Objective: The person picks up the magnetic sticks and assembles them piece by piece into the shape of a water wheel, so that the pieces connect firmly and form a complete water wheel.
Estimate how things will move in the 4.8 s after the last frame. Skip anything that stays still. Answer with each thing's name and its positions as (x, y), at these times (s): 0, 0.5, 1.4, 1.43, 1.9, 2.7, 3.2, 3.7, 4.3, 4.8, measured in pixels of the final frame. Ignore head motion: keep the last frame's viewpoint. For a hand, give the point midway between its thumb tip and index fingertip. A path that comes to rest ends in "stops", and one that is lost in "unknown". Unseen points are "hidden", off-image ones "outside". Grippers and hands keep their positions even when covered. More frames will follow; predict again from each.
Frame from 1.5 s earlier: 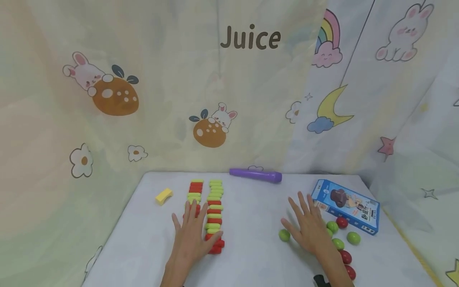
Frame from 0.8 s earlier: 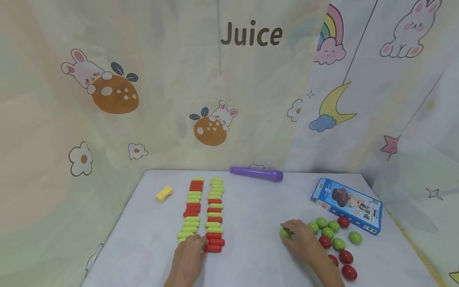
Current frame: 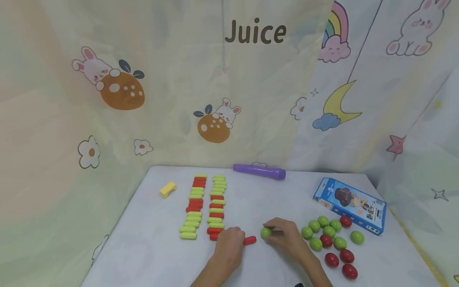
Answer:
green magnetic ball: (266, 233) (266, 232) (266, 231) (266, 231) (263, 230) (264, 230) (263, 231) (259, 233) stops
red magnetic stick: (249, 241) (254, 234) (255, 224) (255, 224) (255, 221) (256, 220) (257, 219) (260, 221) (265, 231) (263, 229)
red magnetic stick: (214, 238) (214, 238) (221, 241) (222, 242) (248, 235) (252, 232) (250, 231) (247, 228) (249, 225) (250, 225)
red magnetic stick: (214, 231) (214, 231) (214, 231) (214, 231) (214, 231) (214, 231) (215, 232) (220, 235) (245, 237) (244, 237)
left hand: (243, 250) (248, 241) (221, 246) (223, 246) (248, 239) (251, 235) (213, 234) (220, 241) (244, 240) (219, 229)
right hand: (266, 234) (266, 234) (267, 233) (267, 233) (264, 233) (264, 233) (264, 233) (261, 237) (257, 238) (262, 235)

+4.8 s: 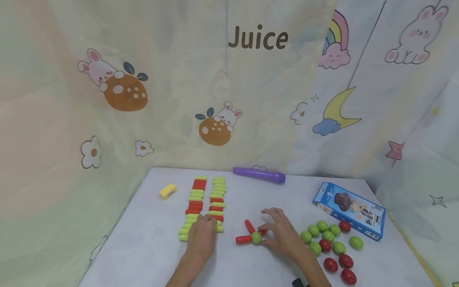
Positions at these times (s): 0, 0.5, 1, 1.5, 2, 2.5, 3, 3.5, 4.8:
red magnetic stick: (263, 232) (264, 235) (264, 236) (265, 238) (264, 244) (256, 249) (253, 249) (249, 248) (243, 247)
red magnetic stick: (250, 227) (251, 225) (257, 225) (259, 226) (260, 231) (262, 236) (261, 236) (263, 243) (259, 249)
red magnetic stick: (244, 239) (241, 236) (243, 227) (243, 226) (246, 226) (252, 223) (255, 224) (258, 229) (262, 233)
green magnetic stick: (217, 230) (218, 231) (242, 240) (241, 239) (240, 236) (241, 227) (244, 225) (246, 223) (252, 223)
green magnetic stick: (218, 224) (218, 224) (218, 224) (218, 223) (215, 226) (232, 238) (239, 233) (238, 230) (241, 226)
red magnetic stick: (218, 218) (218, 218) (218, 218) (218, 218) (218, 218) (218, 218) (218, 218) (218, 220) (239, 237)
left hand: (218, 232) (213, 237) (239, 245) (223, 232) (213, 232) (232, 242) (233, 232) (214, 227) (235, 241)
right hand: (261, 239) (257, 241) (256, 240) (264, 229) (260, 235) (258, 239) (258, 240) (259, 233) (261, 236)

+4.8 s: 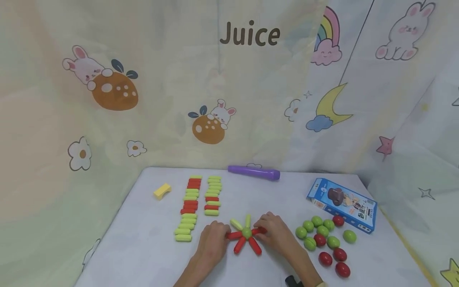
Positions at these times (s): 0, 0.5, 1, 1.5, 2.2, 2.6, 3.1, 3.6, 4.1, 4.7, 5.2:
red magnetic stick: (255, 246) (254, 245) (254, 245) (252, 247) (254, 250) (252, 249) (249, 248) (242, 246) (241, 245) hidden hidden
red magnetic stick: (257, 231) (259, 230) (259, 230) (260, 234) (261, 234) (261, 236) (260, 238) (256, 244) (255, 245) stops
green magnetic stick: (248, 221) (248, 220) (249, 220) (251, 222) (251, 222) (252, 222) (253, 224) (257, 229) (259, 230) stops
green magnetic stick: (237, 225) (237, 223) (237, 222) (236, 220) (236, 219) (237, 219) (241, 221) (247, 219) (249, 220) stops
red magnetic stick: (235, 235) hidden hidden hidden hidden hidden hidden (239, 223) (239, 222) stops
green magnetic ball: (310, 244) (309, 242) (299, 244) (274, 234) (272, 236) (273, 237) (273, 243) (267, 256) (264, 258) (264, 258) (260, 262)
green magnetic ball: (301, 233) (301, 233) (301, 233) (302, 232) (303, 231) (304, 233) (297, 231) (274, 225) (270, 226) (270, 226) (272, 232)
red magnetic ball: (320, 240) (320, 240) (320, 240) (320, 240) (320, 240) (320, 240) (320, 240) (320, 240) (320, 240) (309, 234) (306, 235)
left hand: (231, 239) (245, 241) (248, 240) (248, 240) (255, 241) (252, 242) (244, 238) (242, 236) (243, 235) (249, 237) (250, 238)
right hand: (257, 234) (305, 242) (296, 245) (274, 236) (299, 230) (305, 236) (299, 233) (274, 226) (271, 227) (305, 234) (302, 238)

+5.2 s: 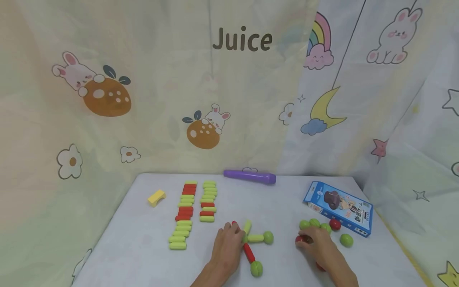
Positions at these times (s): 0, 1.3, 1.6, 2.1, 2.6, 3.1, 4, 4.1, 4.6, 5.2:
red magnetic stick: hidden hidden hidden (238, 226) (244, 227) (249, 227) (252, 228) (252, 228) (253, 228) (256, 228)
green magnetic stick: (255, 238) (256, 249) (256, 249) (256, 251) (253, 253) (247, 253) (245, 252) (245, 252) (245, 251) (245, 245)
green magnetic stick: (247, 227) (257, 235) (258, 235) (258, 237) (259, 241) (257, 246) stops
red magnetic stick: (235, 224) (248, 227) (248, 227) (249, 229) (253, 231) (257, 235) (258, 237) stops
green magnetic ball: (256, 269) (239, 271) (238, 271) hidden hidden hidden hidden hidden hidden (220, 233)
green magnetic ball: (268, 238) (269, 259) (269, 260) (268, 262) (261, 268) (249, 271) (244, 269) (244, 270) (243, 268) hidden
red magnetic ball: (301, 241) (269, 235) (269, 233) (269, 233) (272, 242) (271, 253) (268, 257) (268, 257) stops
green magnetic ball: (304, 226) (304, 226) (304, 226) (304, 226) (304, 226) (305, 229) (270, 234) stops
right hand: (299, 242) (269, 235) (269, 233) (269, 234) (277, 234) (302, 232) (264, 240) stops

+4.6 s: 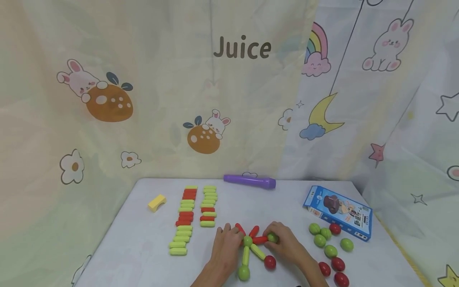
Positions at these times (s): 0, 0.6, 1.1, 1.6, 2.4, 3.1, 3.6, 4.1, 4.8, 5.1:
red magnetic stick: (254, 232) (256, 233) (261, 237) (261, 240) (261, 240) (261, 238) (262, 239) (263, 240) (264, 246) (263, 251)
red magnetic stick: (240, 230) (242, 228) (250, 227) (252, 227) (252, 227) (252, 227) (253, 228) (255, 228) (259, 232) (260, 236)
red magnetic stick: hidden hidden (237, 231) (238, 229) (238, 229) (238, 229) (240, 228) (240, 227) (244, 226) (246, 227)
green magnetic stick: (258, 252) (257, 252) (252, 253) (250, 254) (250, 253) (250, 253) (249, 253) (251, 255) hidden hidden
red magnetic stick: (260, 240) (261, 241) (261, 248) (260, 250) (260, 250) (260, 250) (260, 250) (259, 251) (257, 255) (254, 257)
green magnetic ball: hidden (221, 238) (227, 226) (230, 221) (230, 221) (230, 221) (231, 221) (234, 219) (240, 217) (244, 218)
green magnetic ball: (244, 273) hidden hidden hidden hidden hidden hidden hidden (223, 239) (223, 236)
red magnetic ball: (270, 262) (268, 264) (257, 270) (250, 270) (251, 270) (250, 270) (248, 270) (248, 269) hidden hidden
green magnetic ball: (273, 237) (273, 239) (273, 255) (271, 260) (271, 260) (270, 260) (270, 262) (270, 263) (264, 270) (259, 274)
green magnetic ball: (320, 240) (320, 240) (320, 240) (318, 238) (275, 239) (273, 237) (275, 240) (276, 241) (277, 251) (276, 258)
green magnetic ball: (314, 229) (314, 229) (314, 229) (314, 229) (314, 229) (314, 229) (312, 229) (310, 229) (273, 227) (270, 229)
left hand: (243, 246) (249, 252) (246, 248) (246, 246) (244, 246) (244, 246) (245, 244) (252, 245) (256, 247) (255, 250)
right hand: (265, 242) (266, 245) (276, 237) (315, 242) (269, 245) (266, 243) (293, 228) (309, 232) (273, 228) (269, 232)

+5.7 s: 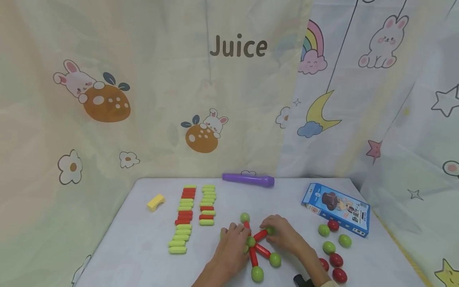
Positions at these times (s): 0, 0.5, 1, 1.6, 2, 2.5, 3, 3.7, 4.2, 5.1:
green magnetic ball: hidden hidden (225, 235) (225, 235) (225, 236) (224, 236) (224, 236) (225, 232) (232, 223) (232, 221)
red magnetic ball: hidden (234, 266) (233, 265) (233, 265) (233, 268) (233, 267) (234, 267) (232, 264) (230, 251) (228, 249)
green magnetic ball: (257, 274) (257, 274) (257, 274) (257, 274) (258, 275) (259, 275) (258, 275) (257, 274) (250, 269) (246, 268)
green magnetic stick: (207, 222) (207, 222) (209, 222) (213, 221) (232, 223) (233, 225) (232, 227) (235, 225) (243, 219) (243, 218)
red magnetic stick: (207, 217) (207, 217) (207, 217) (207, 217) (207, 217) (207, 217) (207, 217) (207, 217) (209, 216) (224, 228)
left hand: (252, 246) (241, 244) (210, 226) (214, 224) (231, 225) (234, 227) (227, 240) (227, 235) (218, 222) (222, 237)
right hand: (265, 236) (265, 237) (254, 231) (248, 232) (245, 233) (244, 234) (244, 234) (247, 233) (251, 241) (250, 241)

